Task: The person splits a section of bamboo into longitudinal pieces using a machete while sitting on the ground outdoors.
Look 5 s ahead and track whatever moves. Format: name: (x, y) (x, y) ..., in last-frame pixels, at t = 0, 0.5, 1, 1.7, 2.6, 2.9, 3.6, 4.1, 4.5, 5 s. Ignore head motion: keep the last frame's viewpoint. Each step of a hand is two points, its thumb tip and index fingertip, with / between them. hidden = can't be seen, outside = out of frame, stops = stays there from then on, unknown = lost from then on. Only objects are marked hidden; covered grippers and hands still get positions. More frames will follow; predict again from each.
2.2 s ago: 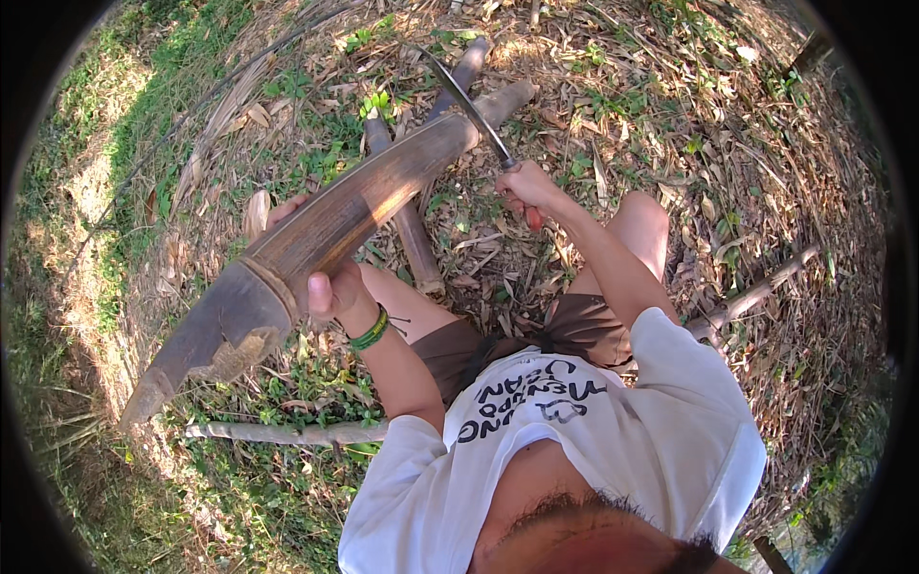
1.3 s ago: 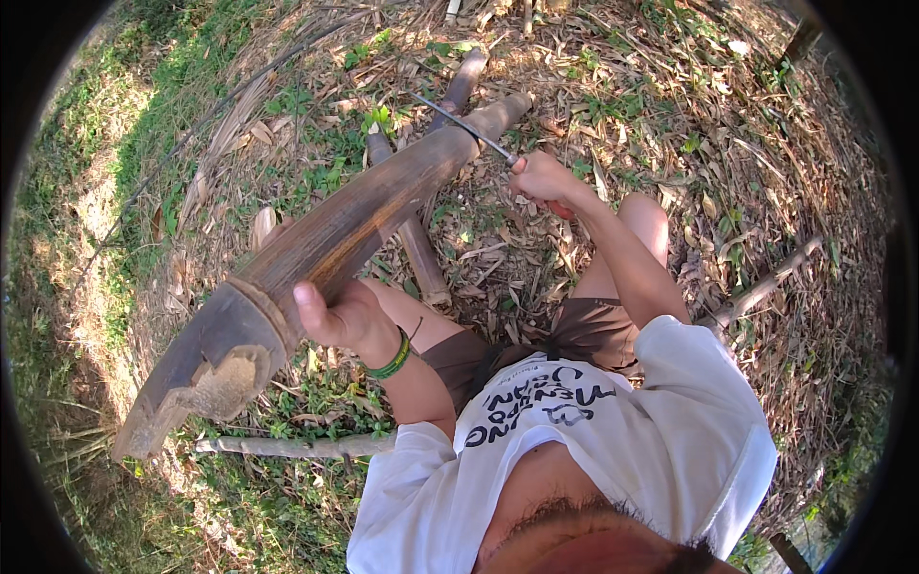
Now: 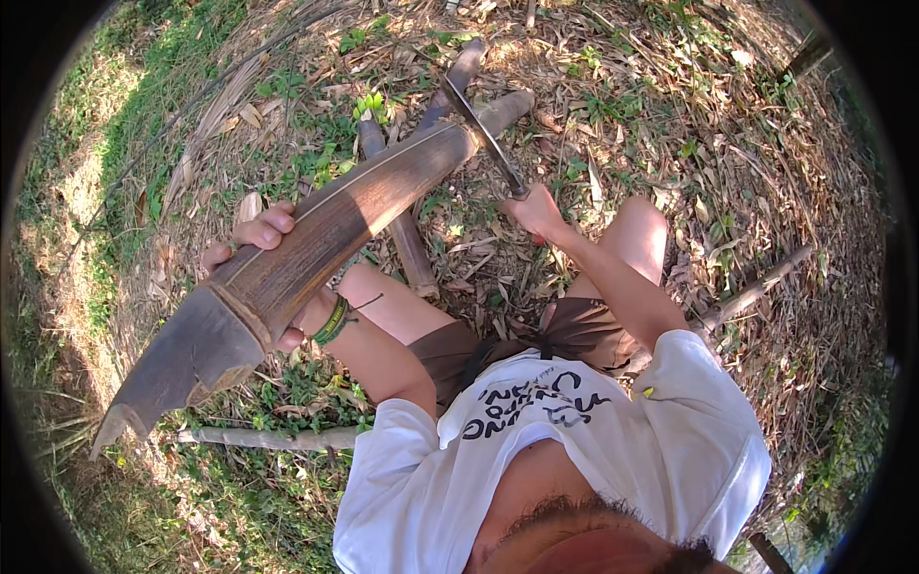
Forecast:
large bamboo section with a jagged end: (337, 227) (316, 187) (334, 197) (317, 196) (344, 198) (332, 204) (280, 225) (302, 216) (322, 212) (334, 245)
machete with a reddish handle: (490, 143) (513, 37) (470, 119) (806, 54) (749, 120) (475, 130) (444, 138) (461, 140) (489, 84) (455, 158)
left hand: (303, 353)/(219, 255) (277, 221)/(231, 207) (288, 238)/(240, 211) (266, 261)/(206, 185) (313, 289)/(205, 218) (264, 283)/(213, 216) (192, 373)/(120, 275) (237, 407)/(127, 277) (274, 408)/(163, 263) (294, 428)/(185, 311)
right hand: (509, 206)/(519, 212) (495, 94)/(518, 107) (489, 167)/(505, 175) (702, 3)/(709, 44) (631, 72)/(636, 100) (493, 186)/(502, 190) (456, 197)/(476, 212) (480, 200)/(493, 206) (506, 155)/(530, 164) (474, 207)/(489, 211)

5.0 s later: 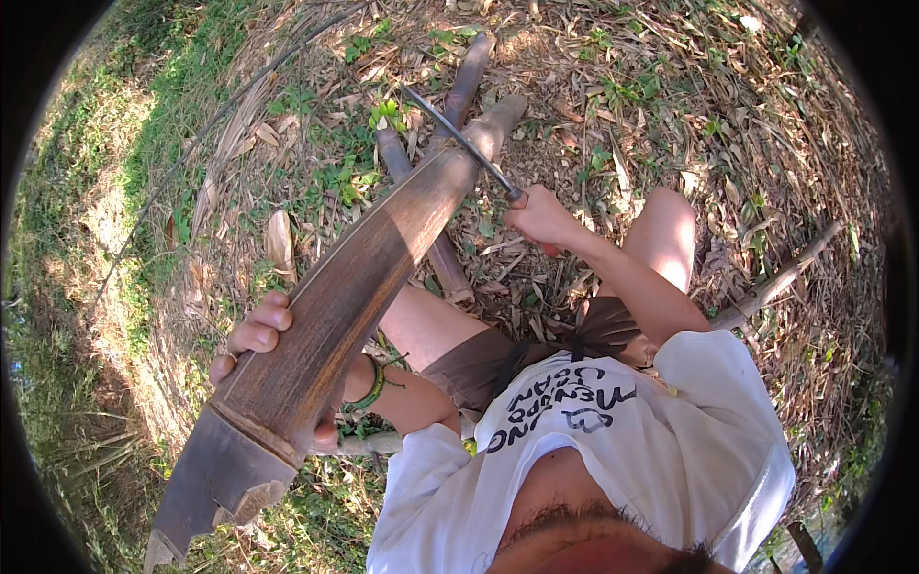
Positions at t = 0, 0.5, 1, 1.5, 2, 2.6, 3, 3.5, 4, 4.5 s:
large bamboo section with a jagged end: (356, 280) (351, 282) (340, 277) (361, 279) (322, 264) (317, 267) (323, 270) (330, 279) (327, 276) (327, 266)
machete with a reddish handle: (481, 159) (789, 60) (501, 127) (481, 161) (480, 91) (511, 44) (482, 149) outside (485, 147) (472, 142)
left hand: (330, 453)/(218, 359) (324, 446)/(210, 357) (328, 436)/(224, 335) (328, 447)/(232, 349) (227, 357)/(214, 314) (282, 377)/(205, 304) (301, 391)/(210, 301) (310, 413)/(221, 318) (327, 395)/(233, 316) (305, 369)/(228, 293)
right hand: (505, 209)/(520, 213) (653, 38)/(674, 87) (536, 190)/(556, 184) (507, 222)/(517, 224) (485, 169)/(497, 171) (512, 117)/(539, 119) (507, 204)/(524, 211) outside/(577, 27) (511, 205)/(523, 206) (493, 196)/(511, 190)

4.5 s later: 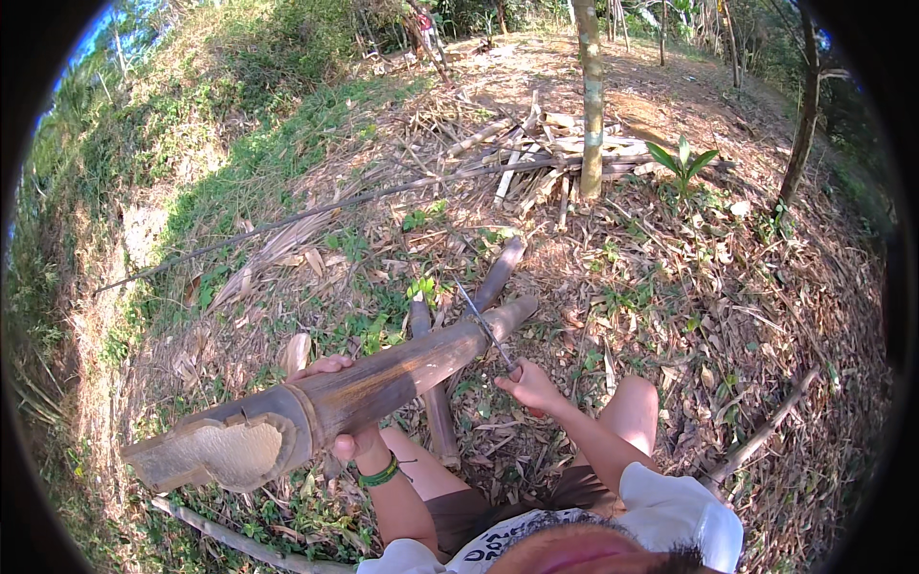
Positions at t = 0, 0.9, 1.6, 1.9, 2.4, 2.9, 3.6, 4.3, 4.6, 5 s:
large bamboo section with a jagged end: (385, 380) (378, 389) (356, 402) (334, 443) (359, 424) (373, 396) (370, 397) (379, 395) (385, 398) (390, 411)
machete with a reddish handle: (490, 333) (487, 335) (497, 328) (490, 337) (491, 348) (494, 339) (495, 314) (496, 347) (668, 215) (499, 349)
left hand: (342, 444)/(295, 366) (343, 445)/(293, 371) (371, 435)/(307, 368) (374, 464)/(308, 403) (358, 470)/(299, 412) (347, 443)/(294, 381) (322, 460)/(281, 390) (333, 466)/(291, 383) (344, 481)/(295, 389) (357, 479)/(316, 396)
right hand: (497, 379)/(511, 376) (493, 383)/(513, 388) (505, 376)/(522, 383) (498, 386)/(520, 386) (499, 394)/(513, 399) (497, 380)/(515, 390) (499, 362)/(522, 374) (510, 395)/(522, 400) (569, 271)/(578, 291) (514, 394)/(529, 400)

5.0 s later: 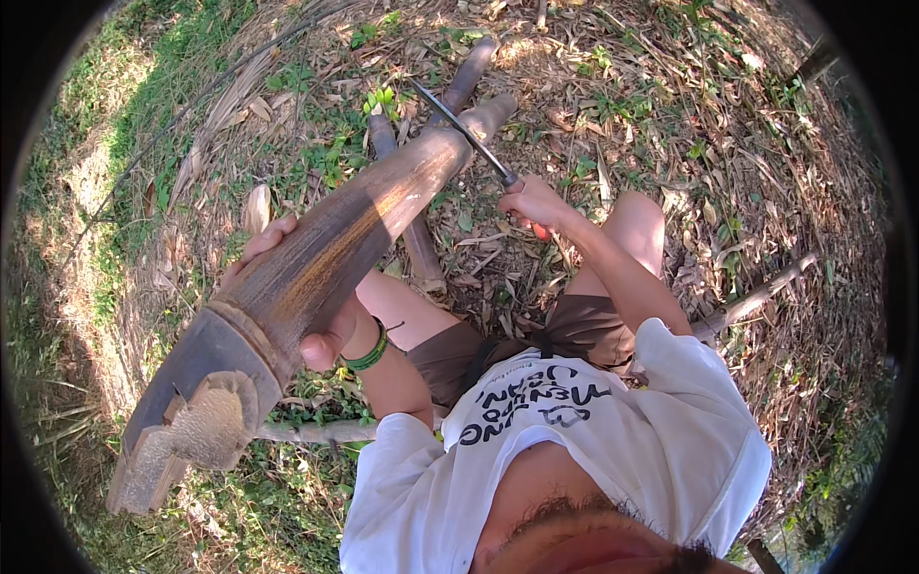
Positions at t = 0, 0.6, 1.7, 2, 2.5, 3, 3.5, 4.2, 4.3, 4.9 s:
large bamboo section with a jagged end: (330, 247) (303, 183) (303, 201) (298, 209) (301, 215) (317, 226) (311, 219) (317, 229) (332, 224) (318, 218)
machete with a reddish handle: (478, 146) (458, 114) (468, 98) outside (481, 29) (468, 129) (478, 99) (692, 106) (476, 136) (459, 129)
left hand: (304, 357)/(232, 258) (204, 242)/(207, 193) (248, 281)/(202, 218) (265, 297)/(199, 221) (274, 285)/(214, 218) (276, 290)/(209, 226) (289, 307)/(225, 232) (273, 318)/(226, 241) (273, 312)/(234, 230) (253, 278)/(238, 217)
right hand: (501, 199)/(519, 206) (472, 161)/(490, 159) (490, 148)/(516, 155) (530, 47)/(549, 74) (498, 110)/(523, 112) (491, 186)/(504, 184) (510, 143)/(521, 154) (536, 117)/(551, 137) (486, 194)/(499, 198) (480, 176)/(508, 182)

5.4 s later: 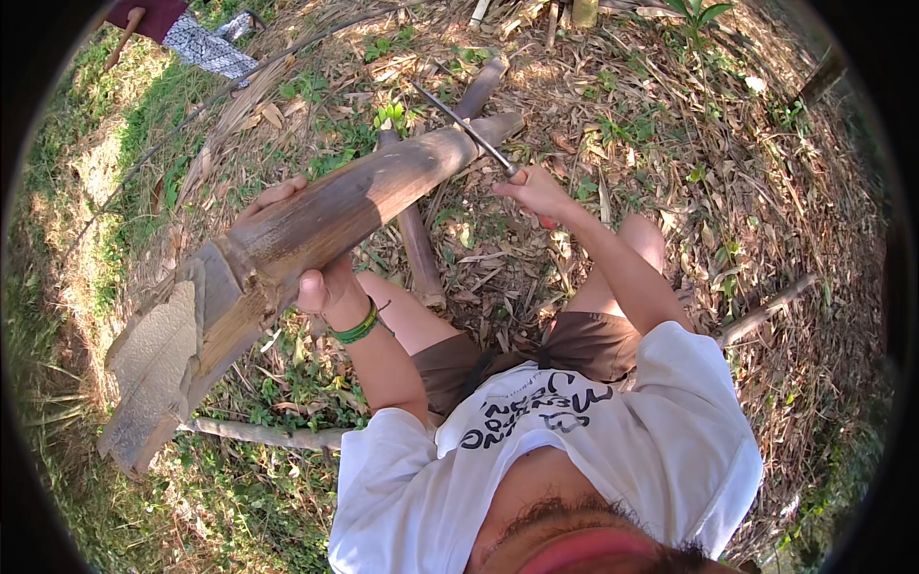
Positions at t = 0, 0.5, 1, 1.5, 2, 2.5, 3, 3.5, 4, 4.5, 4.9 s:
large bamboo section with a jagged end: (333, 214) (304, 207) (300, 219) (310, 235) (315, 224) (315, 238) (317, 244) (331, 244) (316, 213) (310, 207) (307, 198)
machete with a reddish handle: (478, 139) (493, 140) (570, 3) (459, 156) (481, 124) (573, 6) (464, 152) (477, 153) (456, 138) (476, 159) (638, 7)
left hand: (309, 281)/(248, 204) (248, 260)/(229, 205) (260, 266)/(225, 212) (271, 295)/(240, 235) (284, 302)/(243, 230) (283, 305)/(246, 235) (287, 310)/(254, 241) (293, 311)/(252, 233) (250, 258)/(248, 216) (268, 246)/(234, 215) (278, 232)/(239, 186)
right hand: (498, 186)/(523, 189) (484, 197)/(498, 208) (511, 30)/(540, 62) (482, 212)/(492, 213) (503, 169)/(513, 178) (509, 49)/(526, 64) (493, 198)/(503, 191) (488, 207)/(499, 207) (477, 185)/(496, 191) (482, 209)/(499, 216) outside/(673, 3)

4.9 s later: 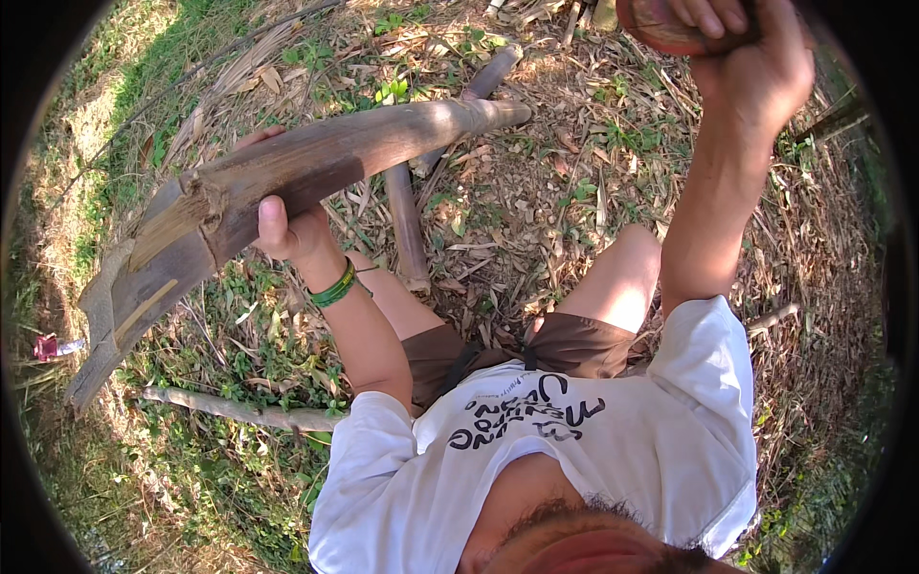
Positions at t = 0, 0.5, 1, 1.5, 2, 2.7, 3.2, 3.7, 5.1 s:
large bamboo section with a jagged end: (304, 166) (306, 206) (317, 207) (308, 204) (307, 212) (306, 197) (310, 198) (315, 200) (283, 143)
machete with a reddish handle: (696, 26) (476, 129) (489, 119) outside (471, 124) (488, 75) (499, 71) (480, 155) (452, 129)
left hand: (269, 201)/(231, 147) (285, 257)/(236, 194) (299, 270)/(245, 193) (292, 256)/(247, 187) (288, 241)/(247, 192) (278, 223)/(243, 184) (293, 209)/(244, 184) (291, 211)/(253, 184) (293, 100)/(229, 135)
right hand: outside/(732, 31) (501, 183)/(510, 189) (498, 164)/(509, 175) outside/(618, 15) (503, 181)/(508, 183) (508, 150)/(526, 159) (516, 153)/(529, 161) (491, 203)/(495, 197) (469, 191)/(478, 194)

